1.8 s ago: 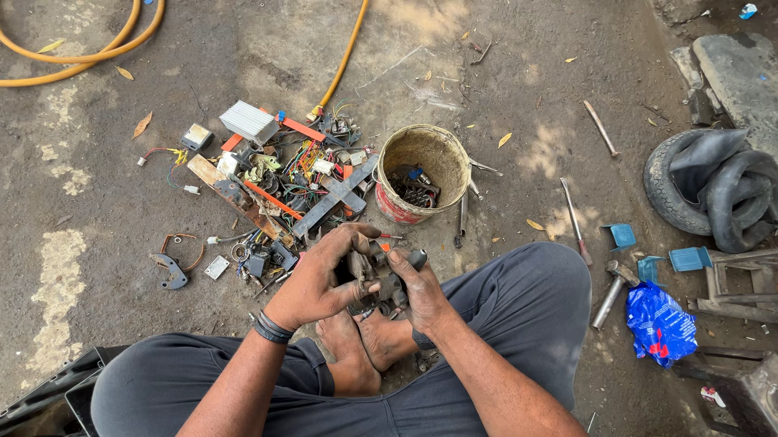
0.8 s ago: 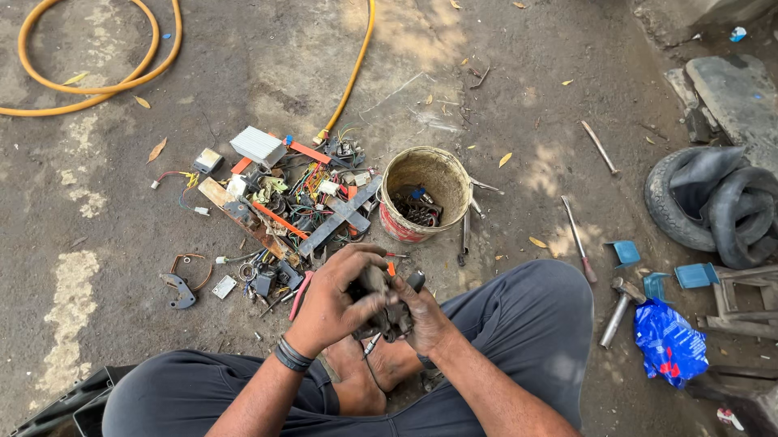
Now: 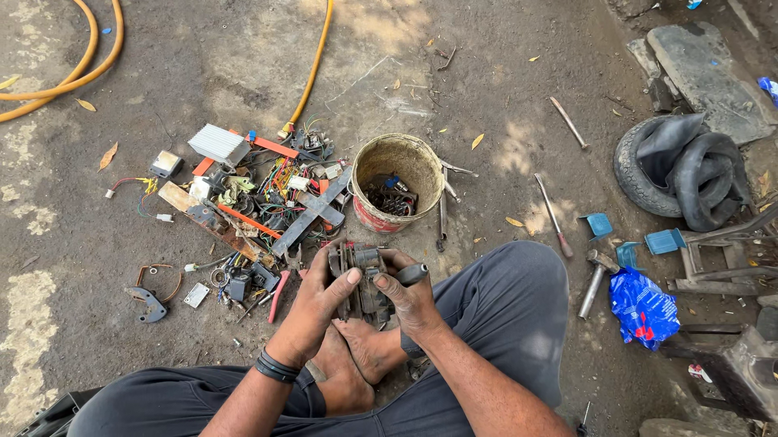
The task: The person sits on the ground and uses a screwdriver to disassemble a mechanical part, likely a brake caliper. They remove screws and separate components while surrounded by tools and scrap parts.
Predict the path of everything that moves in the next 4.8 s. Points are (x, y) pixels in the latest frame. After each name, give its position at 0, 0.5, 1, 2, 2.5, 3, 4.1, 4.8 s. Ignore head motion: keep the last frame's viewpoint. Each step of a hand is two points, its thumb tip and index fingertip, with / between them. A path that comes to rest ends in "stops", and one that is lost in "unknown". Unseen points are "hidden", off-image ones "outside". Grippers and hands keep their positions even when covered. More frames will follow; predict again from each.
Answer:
dark metal brake caliper: (360, 279) (351, 283) (359, 279) (354, 275) (362, 271) (357, 269) (350, 268) (343, 283)
black-handled socket screwdriver: (410, 274) (398, 279) (401, 287) (396, 280) (403, 277) (397, 275) (400, 274) (393, 281)
left hand: (354, 271)/(349, 239) (347, 272)/(347, 257) (370, 301)/(357, 250) (364, 296)/(351, 246) (366, 295)/(357, 244) (363, 292)/(355, 243) (348, 283)/(329, 244) (337, 265)/(339, 255)
right hand: (379, 278)/(369, 255) (367, 285)/(364, 260) (371, 290)/(365, 260) (370, 281)/(367, 257) (377, 278)/(373, 256) (367, 271)/(361, 251) (375, 262)/(361, 253) (363, 271)/(359, 262)

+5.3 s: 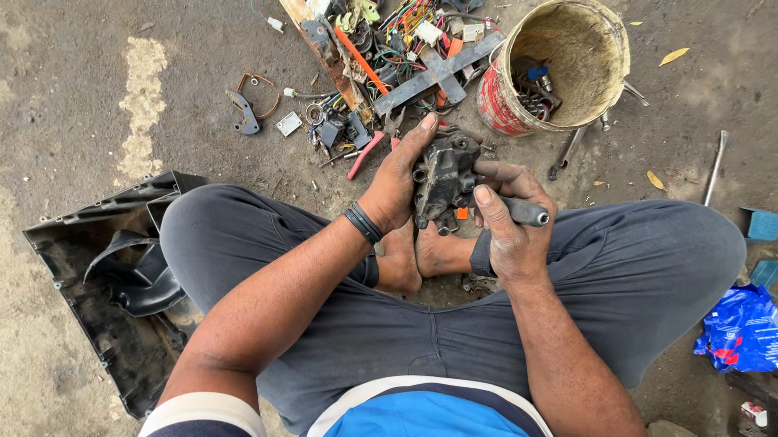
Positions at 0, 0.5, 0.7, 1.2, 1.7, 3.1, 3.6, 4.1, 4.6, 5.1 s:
dark metal brake caliper: (445, 180) (474, 169) (497, 182) (515, 193) (524, 194) (486, 170) (460, 189) (431, 179) (421, 188) (426, 171)
black-handled socket screwdriver: (520, 211) (522, 198) (550, 206) (548, 195) (548, 191) (599, 185) (582, 202) (572, 200) (567, 194) (557, 182)
left hand: (426, 121)/(466, 140) (474, 172)/(468, 120) (488, 199)/(495, 140) (505, 231)/(507, 138) (490, 218)/(508, 129) (463, 167)/(448, 118) (449, 190)/(427, 149) (426, 183)/(411, 163) (430, 178)/(410, 166) (413, 162)/(419, 149)
right hand: (477, 192)/(480, 169) (504, 177)/(493, 160) (544, 168)/(510, 162) (549, 159)/(505, 148) (543, 158)/(509, 151) (572, 160)/(581, 164) (557, 171)/(553, 176) (552, 180)/(540, 184) (569, 177)/(555, 181) (572, 164)/(551, 177)

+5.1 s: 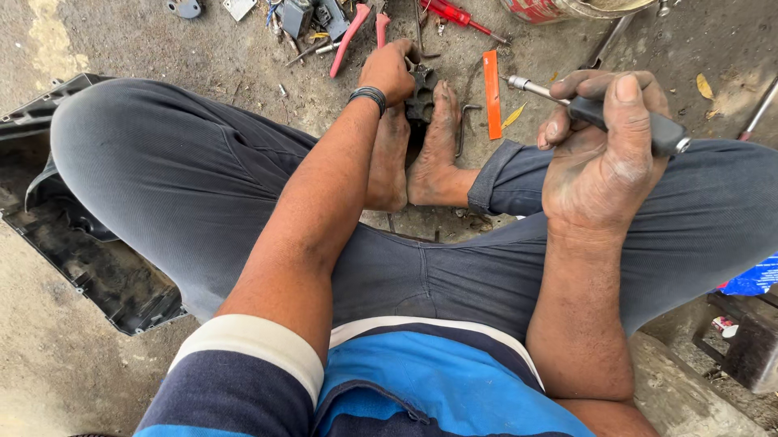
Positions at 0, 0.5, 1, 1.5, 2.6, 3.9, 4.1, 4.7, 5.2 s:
dark metal brake caliper: (419, 92) (419, 93) (412, 101) (407, 107) (414, 112) hidden outside hidden hidden
black-handled socket screwdriver: (602, 115) (569, 106) (553, 98) (518, 97) (496, 117) (526, 94) (525, 104) (511, 111) (512, 110)
left hand: (405, 80)/(413, 62) (407, 67)/(419, 62) (409, 73)/(419, 67) (412, 80)/(420, 67) (365, 64)/(337, 58) outside outside unknown
right hand: (631, 89)/(593, 108) (586, 76)/(566, 92) (555, 66)/(548, 80) (488, 76)/(496, 78) (467, 93)/(478, 98) (495, 88)/(499, 91) (499, 83)/(501, 89) (484, 94)/(488, 99) (480, 96)/(484, 98)

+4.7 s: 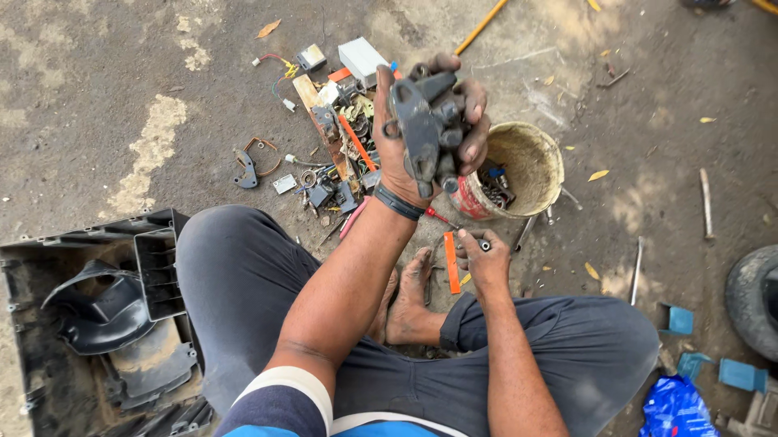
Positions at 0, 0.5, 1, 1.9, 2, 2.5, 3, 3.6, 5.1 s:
dark metal brake caliper: (427, 129) (438, 156) (458, 175) (544, 179) (546, 177) (547, 179) (552, 173) (541, 169) (545, 200)
black-handled socket screwdriver: (479, 243) (479, 242) (475, 241) (474, 244) (474, 244) (473, 243) (471, 242) (463, 237) outside
left hand: (373, 65)/(456, 58) (387, 81)/(488, 99) (411, 106)/(535, 118) (561, 223)/(570, 144) (563, 225)/(574, 141) (565, 226)/(573, 143) (555, 179)/(564, 124) (504, 121)/(532, 135) (482, 126)/(550, 133)
right hand: (463, 232)/(464, 236) (461, 233)/(462, 235) (461, 235)/(461, 236) (454, 236)/(457, 243) (455, 236)/(458, 242) (453, 236)/(457, 243) (451, 236)/(455, 240) (451, 238)/(456, 233) outside

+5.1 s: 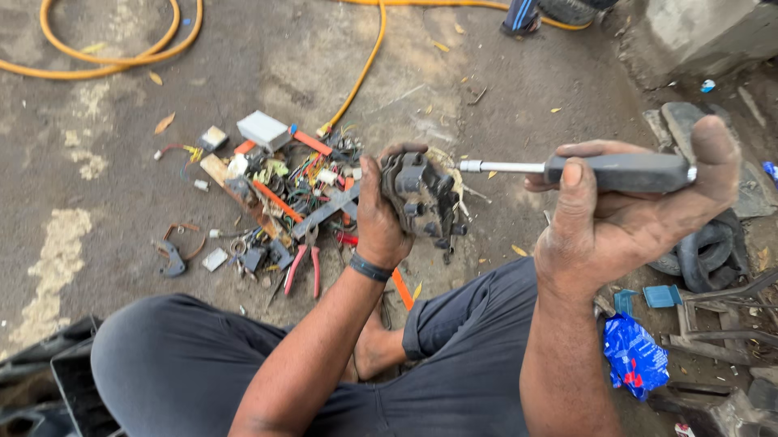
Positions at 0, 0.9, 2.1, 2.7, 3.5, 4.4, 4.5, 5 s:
dark metal brake caliper: (421, 199) (425, 200) (460, 217) (480, 235) (502, 225) (540, 309) (513, 297) (463, 217)
black-handled socket screwdriver: (583, 171) (534, 184) (510, 236) (519, 248) hidden hidden hidden hidden
left hand: (362, 154)/(420, 145) (378, 157)/(421, 150) (477, 214)/(461, 184) (486, 247)/(491, 199) (499, 201)/(499, 188) (532, 372)/(580, 264) (516, 354)/(558, 252) (464, 196)/(456, 178)
right hand: (581, 169)/(677, 155) (561, 166)/(588, 176) (493, 263)/(512, 271) (492, 254)/(497, 262) (522, 227)/(513, 230) (498, 249)/(503, 238) (496, 249)/(500, 237) (504, 254)/(479, 239)

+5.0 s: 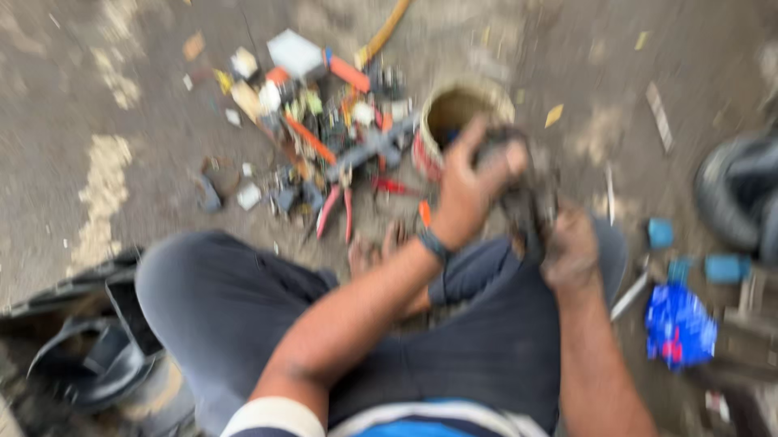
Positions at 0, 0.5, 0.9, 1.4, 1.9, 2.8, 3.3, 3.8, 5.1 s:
dark metal brake caliper: (515, 180) (415, 153) (421, 166) (426, 177) (427, 170) (425, 170) (531, 213) (563, 237) (552, 228)
left hand: (519, 156)/(511, 135) (369, 136)/(410, 124) (377, 150)/(423, 142) (393, 157)/(423, 156) (384, 157)/(436, 152) (387, 143)/(429, 143) (559, 236)/(530, 175) (584, 286)/(580, 204) (571, 261)/(565, 207)
right hand: (558, 222)/(528, 203) (597, 232)/(535, 208) (549, 234)/(532, 202) (554, 225)/(535, 205) (533, 226)/(530, 199) (512, 223)/(519, 204) (487, 238)/(494, 227) (529, 242)/(523, 226) (523, 223)/(524, 201)

